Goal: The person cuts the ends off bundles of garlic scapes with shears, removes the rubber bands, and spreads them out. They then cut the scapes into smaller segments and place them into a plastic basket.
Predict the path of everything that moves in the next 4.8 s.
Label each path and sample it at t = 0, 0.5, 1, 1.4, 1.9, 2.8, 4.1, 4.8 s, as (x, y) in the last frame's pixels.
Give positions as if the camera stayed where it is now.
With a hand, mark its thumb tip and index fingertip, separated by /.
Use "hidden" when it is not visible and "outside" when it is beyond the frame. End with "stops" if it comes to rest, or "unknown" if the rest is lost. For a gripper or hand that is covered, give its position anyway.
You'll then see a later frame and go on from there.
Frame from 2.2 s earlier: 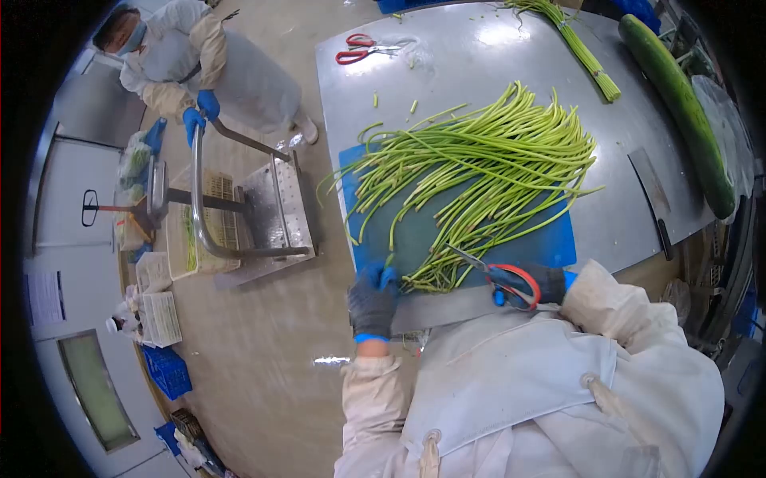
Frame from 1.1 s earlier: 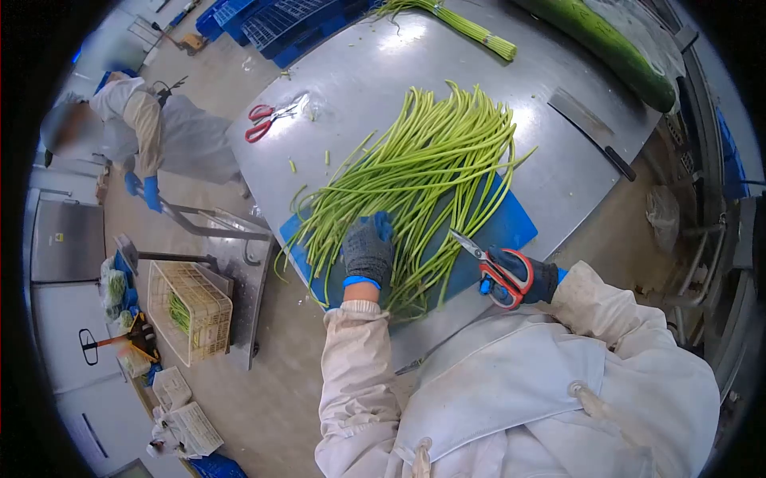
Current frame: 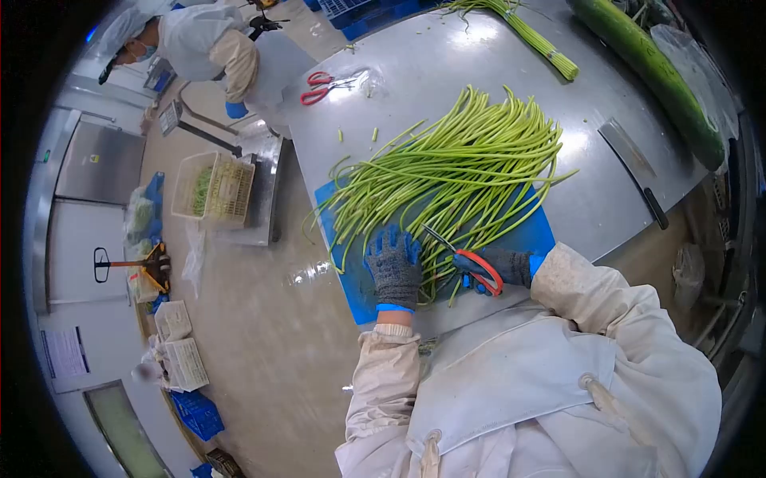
red-handled shears: (468, 264) (479, 267) (446, 267) (508, 254) (494, 246) (490, 254) (472, 267) (475, 280)
left hand: (416, 247)/(405, 237) (374, 289)/(352, 270) (391, 268)/(384, 261) (436, 233)/(431, 220) (438, 221)/(432, 207) (430, 249)/(418, 230) (402, 261)/(397, 254) (386, 292)/(371, 273)
right hand: (454, 258)/(468, 282) (468, 259)/(476, 283) (431, 262)/(446, 284) (507, 233)/(498, 264) (487, 236)/(486, 263) (482, 234)/(483, 264) (457, 257)/(464, 285) (464, 267)/(467, 290)

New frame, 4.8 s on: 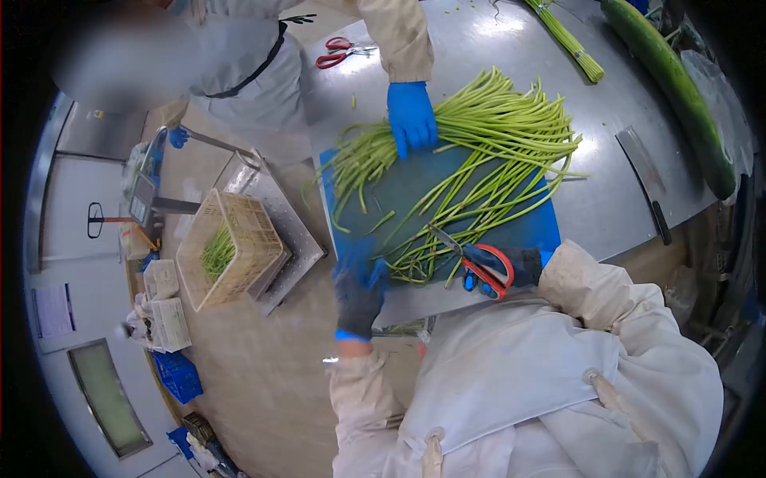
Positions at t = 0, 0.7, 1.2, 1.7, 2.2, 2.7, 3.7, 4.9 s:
red-handled shears: (478, 263) (459, 257) (461, 254) (464, 280) (454, 274) (474, 271) (452, 272) (541, 260)
loose bunch of garlic scapes: (481, 203) (481, 203) (481, 203) (481, 203) (481, 203) (481, 203) (481, 203) (484, 188)
left hand: (383, 265)/(370, 242) (403, 240)/(390, 234) (395, 243)/(387, 238) (396, 249)/(389, 239) (400, 247)/(394, 238) (410, 248)/(403, 237) (367, 255)/(360, 247) (424, 217)/(426, 196)
right hand: (468, 248)/(468, 272) (445, 244)/(448, 267) (449, 243)/(449, 262) (451, 270)/(454, 297) (439, 262)/(444, 286) (470, 253)/(461, 278) (435, 264)/(442, 286) (541, 243)/(530, 269)

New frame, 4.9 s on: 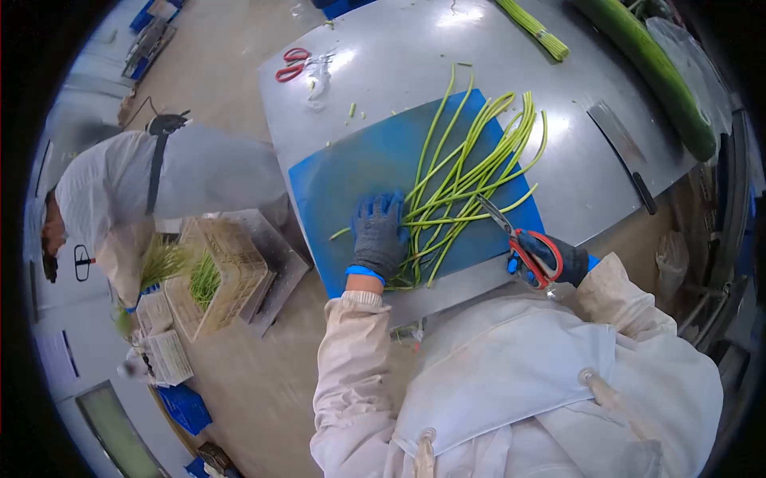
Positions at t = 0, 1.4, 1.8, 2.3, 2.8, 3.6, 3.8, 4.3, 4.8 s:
red-handled shears: (524, 249) (518, 235) (466, 243) (418, 239) (464, 281) (504, 269) (506, 268) (495, 278) (465, 298)
left hand: (398, 221)/(397, 199) (317, 260)/(303, 250) (363, 249)/(339, 234) (364, 241)/(356, 234) (389, 265)/(385, 247) (411, 273)/(395, 258) (419, 260)/(405, 252) (393, 299)/(381, 292) (388, 322)/(377, 308)
right hand: (522, 231)/(514, 259) (514, 225)/(507, 252) (457, 231)/(459, 257) (399, 239)/(417, 259) (452, 272)/(460, 296) (492, 265)/(497, 282) (495, 268)/(499, 283) (484, 284)/(495, 299) (453, 298)/(453, 310)

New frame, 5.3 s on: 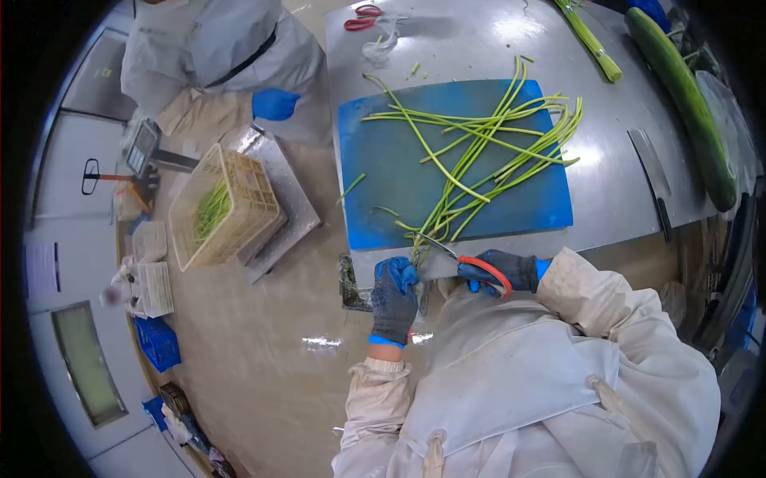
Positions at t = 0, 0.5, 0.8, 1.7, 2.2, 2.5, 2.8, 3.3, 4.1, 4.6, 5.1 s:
red-handled shears: (473, 268) (483, 286) (473, 279) (451, 298) (454, 307) (464, 304) (456, 290) (495, 296) (544, 269) (583, 222) (616, 214)
short garlic scape piece: (352, 188) (352, 188) (352, 188) (352, 188) (352, 188) (352, 188) (352, 188) (352, 188) (322, 245) hidden hidden
left hand: (408, 270)/(405, 265) (395, 272)/(398, 276) (390, 277)/(394, 280) (374, 262)/(377, 262) (408, 258)/(410, 261) (403, 262)/(406, 265) (402, 267)/(406, 271) (345, 312)/(343, 311) (326, 265)/(325, 258) (469, 139)/(458, 109) (530, 170)/(516, 124)
right hand: (460, 271)/(473, 288) (473, 281)/(475, 299) (464, 286)/(469, 299) (447, 279)/(443, 308) (443, 299)/(447, 321) (452, 302)/(456, 321) (445, 281)/(451, 306) (490, 290)/(484, 310) (547, 262)/(527, 286) (585, 215)/(570, 237) (621, 204)/(605, 222)

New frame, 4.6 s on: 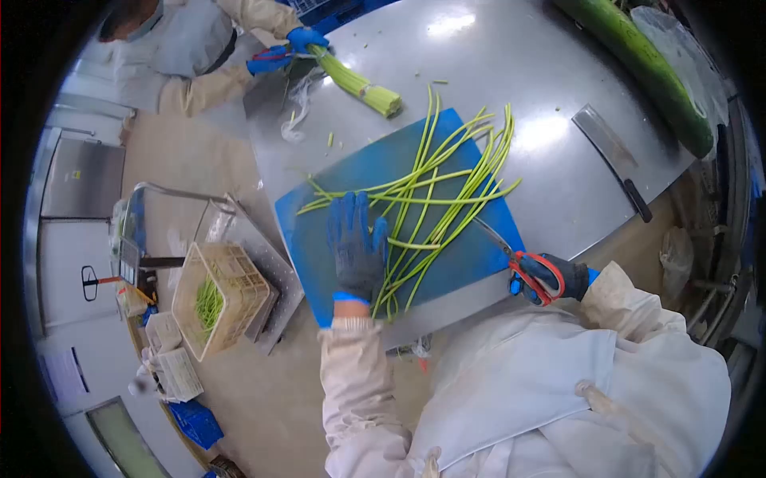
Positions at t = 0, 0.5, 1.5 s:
red-handled shears: (524, 266) (565, 240) (575, 229)
loose bunch of garlic scapes: (426, 196) (438, 204) (414, 221)
left hand: (383, 224)/(363, 197) (461, 223)/(432, 181) (422, 243)/(405, 232)
right hand: (523, 261)/(515, 283) (568, 228)/(555, 252) (581, 219)/(562, 236)

